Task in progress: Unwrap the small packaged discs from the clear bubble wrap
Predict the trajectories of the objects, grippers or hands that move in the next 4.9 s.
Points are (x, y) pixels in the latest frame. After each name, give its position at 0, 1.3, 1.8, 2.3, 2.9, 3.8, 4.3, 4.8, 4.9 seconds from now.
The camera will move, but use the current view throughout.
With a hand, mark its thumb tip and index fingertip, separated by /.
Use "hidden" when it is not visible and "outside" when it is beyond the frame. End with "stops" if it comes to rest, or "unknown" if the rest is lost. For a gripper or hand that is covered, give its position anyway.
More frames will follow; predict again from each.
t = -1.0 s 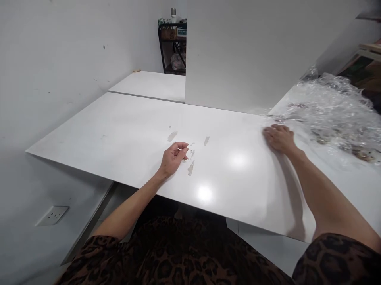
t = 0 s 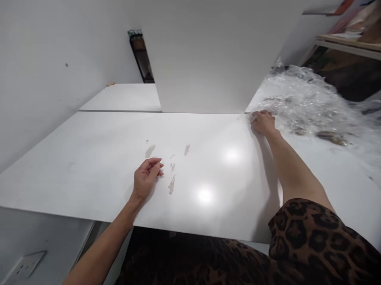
clear plastic wrap sheet: hidden hidden hidden (132, 127) (125, 125) hidden (60, 239) (137, 216) (139, 218)
left hand: (162, 163)/(162, 161) (160, 165)/(159, 161) (153, 164)/(153, 161) (151, 163)/(151, 160) (149, 162)/(150, 159) (181, 173)/(159, 146) unknown
right hand: (254, 120)/(253, 115) (287, 151)/(285, 150) unknown

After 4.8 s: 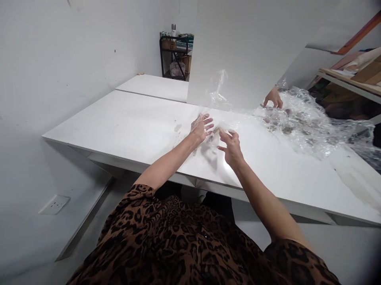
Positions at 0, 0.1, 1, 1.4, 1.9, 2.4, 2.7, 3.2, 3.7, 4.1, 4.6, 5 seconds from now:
clear plastic wrap sheet: (215, 119) (217, 119) (212, 132) (222, 142) (200, 138) (203, 145) (208, 151) (220, 154) (215, 144) (222, 120) (218, 106) (223, 107)
small brown packaged disc: hidden hidden (206, 132) (222, 142) (206, 134) (216, 136) (222, 138) (233, 140) (226, 137) (219, 133) (210, 129) (214, 133)
small brown packaged disc: hidden hidden (222, 134) (226, 133) hidden hidden hidden (235, 130) hidden hidden hidden hidden
left hand: (201, 111)/(209, 114) (203, 111)/(211, 114) (189, 105)/(198, 114) (210, 133)/(202, 134) (203, 123)/(199, 130) (205, 118)/(205, 128) (215, 143)/(206, 133) (219, 153)/(212, 137) (216, 123)/(217, 123) (216, 90)/(222, 89) (207, 64)/(216, 65) (212, 64)/(223, 67)
right hand: (222, 131)/(228, 131) (219, 132)/(228, 132) (228, 131)/(234, 139) (233, 119)/(239, 130) (211, 146)/(214, 142) (210, 140)/(213, 141) (225, 130)/(225, 135) (233, 134)/(232, 134) (231, 136)/(232, 132) (226, 137)/(230, 132) (220, 142)/(219, 133) (219, 135)/(224, 132)

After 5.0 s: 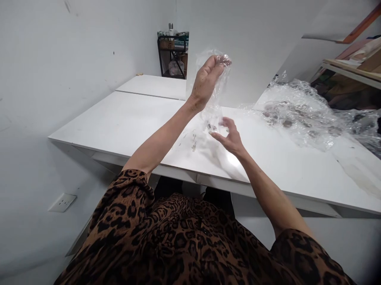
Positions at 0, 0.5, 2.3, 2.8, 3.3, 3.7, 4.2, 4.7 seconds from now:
clear plastic wrap sheet: (213, 99) (209, 111) (192, 128) (228, 138) (273, 115) hidden hidden hidden
small brown packaged disc: (211, 127) (220, 139) hidden hidden hidden hidden hidden hidden
clear plastic wrap sheet: hidden hidden (176, 97) (176, 97) (176, 101) (177, 101) (199, 126) (208, 136)
left hand: (206, 59)/(216, 62) (209, 72)/(208, 76) (185, 118)/(182, 118) (220, 138)/(222, 130) (178, 111)/(177, 101) (179, 103)/(179, 102) (200, 122)/(197, 125) (209, 136)/(206, 134)
right hand: (215, 129)/(221, 126) (232, 118)/(238, 122) unknown

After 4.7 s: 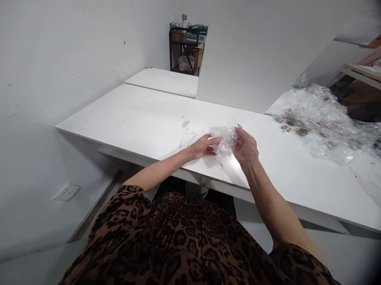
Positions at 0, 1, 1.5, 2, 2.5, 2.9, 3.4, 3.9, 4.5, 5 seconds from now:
clear plastic wrap sheet: (223, 140) (222, 132) (214, 138) (216, 136) (226, 138) (225, 141) (266, 97) (224, 101) (191, 105) (184, 112)
small pink packaged disc: hidden (221, 125) (222, 129) (224, 133) (219, 135) (198, 144) (228, 136) stops
small pink packaged disc: hidden hidden hidden hidden (237, 160) (226, 158) (233, 153) (240, 148) (240, 148) (238, 143)
left hand: (221, 139)/(218, 136) (204, 126)/(206, 127) (217, 129)/(211, 132) (204, 124)/(205, 131) (226, 117)/(218, 125) (242, 91)/(239, 104) (206, 132)/(202, 127) (248, 124)/(234, 94) (185, 104)/(189, 99) (176, 109)/(180, 103)
right hand: (237, 126)/(238, 127) (264, 138)/(268, 138) (220, 147)/(221, 143) (228, 134)/(233, 139) (248, 131)/(250, 133) (237, 117)/(240, 122) (335, 46)/(326, 57) unknown

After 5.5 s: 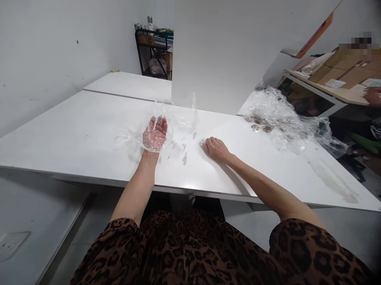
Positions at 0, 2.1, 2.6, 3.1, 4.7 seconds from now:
clear plastic wrap sheet: hidden hidden hidden (173, 97) (189, 145)
left hand: (151, 121)/(155, 118) (195, 137)/(201, 136) (195, 136)/(200, 135) (190, 131)/(193, 131) (176, 126)/(179, 131)

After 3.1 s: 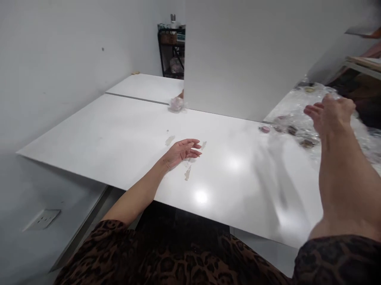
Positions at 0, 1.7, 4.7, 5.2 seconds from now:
clear plastic wrap sheet: (177, 104) (191, 159) (231, 143) (227, 142)
small pink packaged disc: hidden hidden (225, 163) (216, 173)
left hand: (194, 144)/(198, 143) (181, 135)/(184, 140) (203, 152)/(202, 141) (214, 162)/(215, 154)

